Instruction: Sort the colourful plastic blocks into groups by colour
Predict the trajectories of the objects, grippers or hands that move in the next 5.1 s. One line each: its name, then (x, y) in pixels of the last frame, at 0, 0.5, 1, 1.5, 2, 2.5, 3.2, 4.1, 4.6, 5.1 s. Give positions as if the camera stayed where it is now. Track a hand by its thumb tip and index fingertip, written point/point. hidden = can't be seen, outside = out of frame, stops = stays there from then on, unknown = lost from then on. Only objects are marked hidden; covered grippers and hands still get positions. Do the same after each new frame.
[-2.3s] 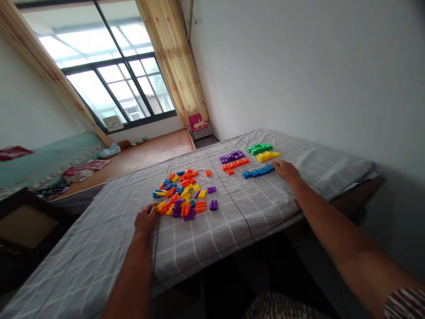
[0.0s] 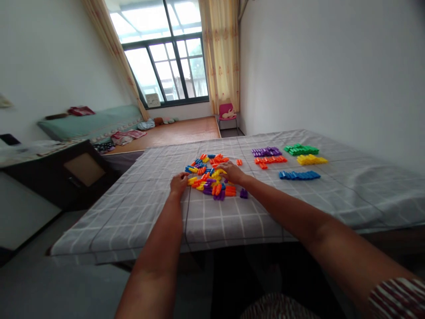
yellow plastic block: (222, 172) (273, 148) (334, 153) (322, 155) stops
yellow plastic block: hidden (226, 172) (226, 172) (226, 172) (226, 172) (226, 172) (226, 171) (335, 155) (326, 159) (327, 159)
right hand: (222, 175)/(216, 171) (275, 148)/(275, 147) (341, 153)/(340, 154) (326, 155)/(329, 155) (344, 153)/(335, 157) (339, 148)/(334, 149) (222, 168)/(221, 164) (339, 156)/(342, 156) (336, 158)/(335, 159) (339, 160)/(337, 158)

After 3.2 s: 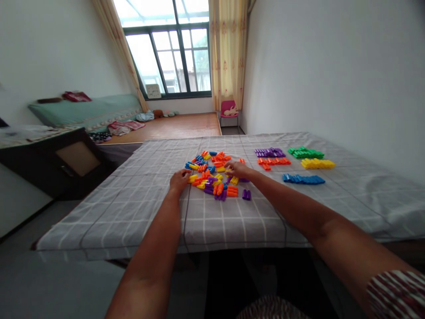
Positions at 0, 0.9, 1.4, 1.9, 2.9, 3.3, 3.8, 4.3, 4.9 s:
yellow plastic block: (228, 170) (339, 160) (330, 163) (331, 164) (335, 163) stops
yellow plastic block: (234, 180) (234, 180) (234, 180) (234, 180) (236, 179) (292, 152) (329, 169) (346, 162) (337, 163)
right hand: (224, 167)/(223, 163) (344, 162)/(347, 162) (341, 164)/(339, 165) (344, 166)/(341, 163) (234, 185)/(232, 178) (288, 155)/(288, 148) (326, 175)/(324, 166) (345, 167)/(347, 160) (340, 168)/(335, 160)

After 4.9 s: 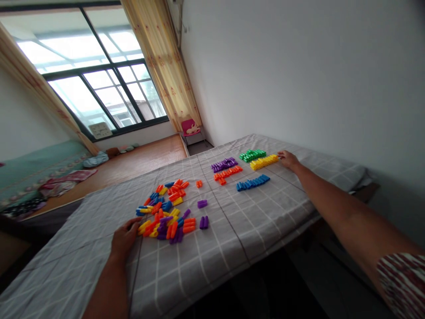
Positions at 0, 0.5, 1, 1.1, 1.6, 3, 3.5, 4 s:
yellow plastic block: (278, 157) (277, 158) (278, 157) (280, 158) (281, 160) (269, 170) stops
right hand: (282, 160)/(277, 154) (280, 161)/(273, 156) (282, 158)/(280, 156) (282, 159)/(279, 157) (282, 161)/(282, 157) (277, 161)/(278, 164) (193, 211)/(184, 207) (180, 206)/(177, 209)

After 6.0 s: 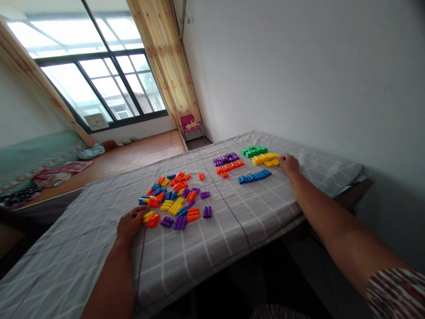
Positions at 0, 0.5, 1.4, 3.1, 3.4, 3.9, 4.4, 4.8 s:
yellow plastic block: (177, 206) (177, 206) hidden hidden (284, 158) (283, 160) stops

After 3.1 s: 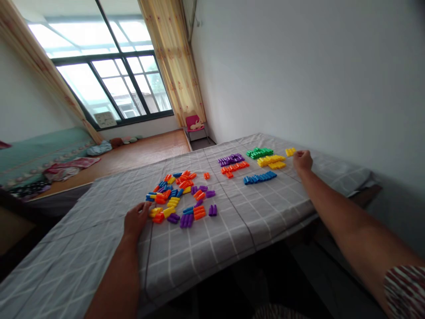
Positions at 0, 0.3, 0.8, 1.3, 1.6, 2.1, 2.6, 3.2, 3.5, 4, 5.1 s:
purple plastic block: (211, 193) (211, 193) (211, 193) (211, 193) (211, 194) (210, 195) (216, 170) (227, 160) hidden hidden hidden
blue plastic block: hidden hidden hidden hidden hidden hidden hidden hidden hidden (164, 190) (219, 171)

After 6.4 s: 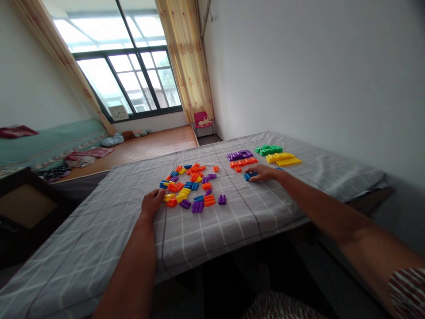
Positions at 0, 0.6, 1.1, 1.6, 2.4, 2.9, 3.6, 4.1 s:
purple plastic block: (222, 199) (222, 199) (222, 193) (240, 153) hidden hidden hidden hidden
purple plastic block: (212, 176) (212, 176) (212, 176) (212, 176) (212, 176) (216, 182) (218, 180) (229, 150)
right hand: (251, 181)/(245, 174) (221, 189)/(220, 187) (223, 200)/(220, 192) (240, 161)/(235, 154) (223, 167)/(220, 167) (213, 178)/(219, 178) (221, 184)/(216, 180) (229, 156)/(226, 151)

